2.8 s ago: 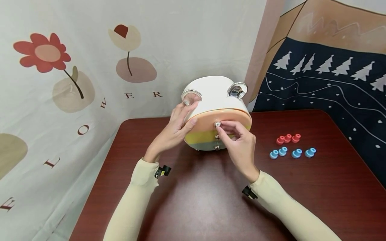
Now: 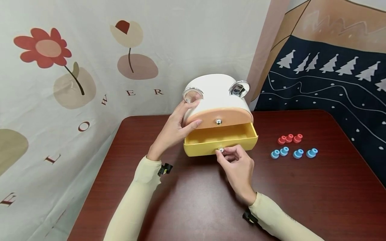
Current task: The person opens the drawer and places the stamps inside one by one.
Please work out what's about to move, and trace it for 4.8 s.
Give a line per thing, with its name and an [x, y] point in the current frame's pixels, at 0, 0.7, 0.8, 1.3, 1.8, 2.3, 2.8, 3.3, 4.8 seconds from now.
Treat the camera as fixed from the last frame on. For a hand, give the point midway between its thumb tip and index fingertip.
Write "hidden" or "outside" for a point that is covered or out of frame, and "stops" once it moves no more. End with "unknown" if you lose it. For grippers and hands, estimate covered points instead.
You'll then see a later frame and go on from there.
yellow drawer: [220, 141] [222, 146] [222, 147] [223, 150] stops
right hand: [215, 153] [216, 166] [216, 168] [218, 173] [221, 172] [234, 163] [248, 155] [259, 147] [271, 148]

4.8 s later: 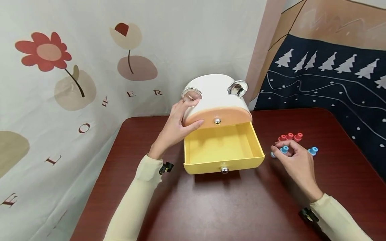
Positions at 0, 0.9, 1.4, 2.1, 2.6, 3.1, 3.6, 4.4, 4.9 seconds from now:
blue stamp: [274, 154] [274, 154] [273, 159] [274, 157] [274, 149] [270, 141] [256, 136] [220, 140] [202, 144]
right hand: [270, 147] [270, 153] [268, 159] [272, 157] [274, 147] [269, 140] [254, 134] [216, 139] [197, 144]

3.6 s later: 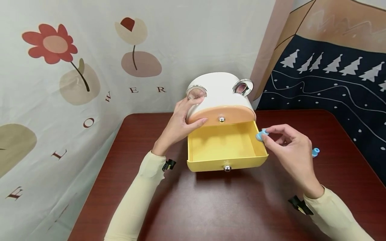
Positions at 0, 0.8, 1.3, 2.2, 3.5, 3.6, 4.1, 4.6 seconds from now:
blue stamp: [261, 135] [225, 138] [207, 142] [203, 149] stops
right hand: [259, 134] [220, 137] [201, 141] [196, 147] [233, 128] [237, 127] [253, 126] [270, 130]

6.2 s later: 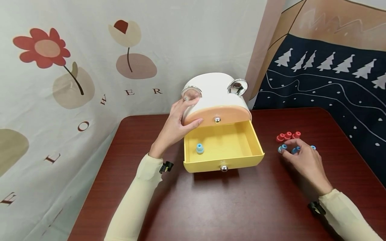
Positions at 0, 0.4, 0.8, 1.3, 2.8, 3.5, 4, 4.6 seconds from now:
blue stamp: [282, 149] [280, 149] [278, 152] [277, 154] [268, 134] [243, 133] [231, 135] [218, 137]
right hand: [279, 147] [278, 149] [275, 153] [274, 153] [267, 133] [242, 131] [228, 133] [215, 136]

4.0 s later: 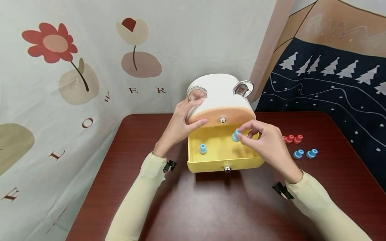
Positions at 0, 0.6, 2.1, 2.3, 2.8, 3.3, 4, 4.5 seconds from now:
blue stamp: [236, 136] [224, 138] [215, 147] stops
right hand: [233, 134] [220, 137] [211, 144] [214, 142] [228, 137] [250, 126] [279, 131] [286, 137]

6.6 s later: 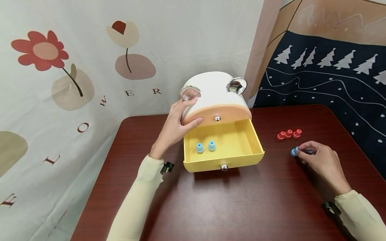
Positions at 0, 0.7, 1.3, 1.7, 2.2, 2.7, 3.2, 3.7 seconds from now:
blue stamp: [295, 152] [294, 153] [294, 144] [289, 141] [278, 136] [263, 132] [241, 135] [234, 134]
right hand: [292, 151] [291, 152] [291, 143] [289, 139] [279, 134] [264, 129] [242, 132] [235, 133]

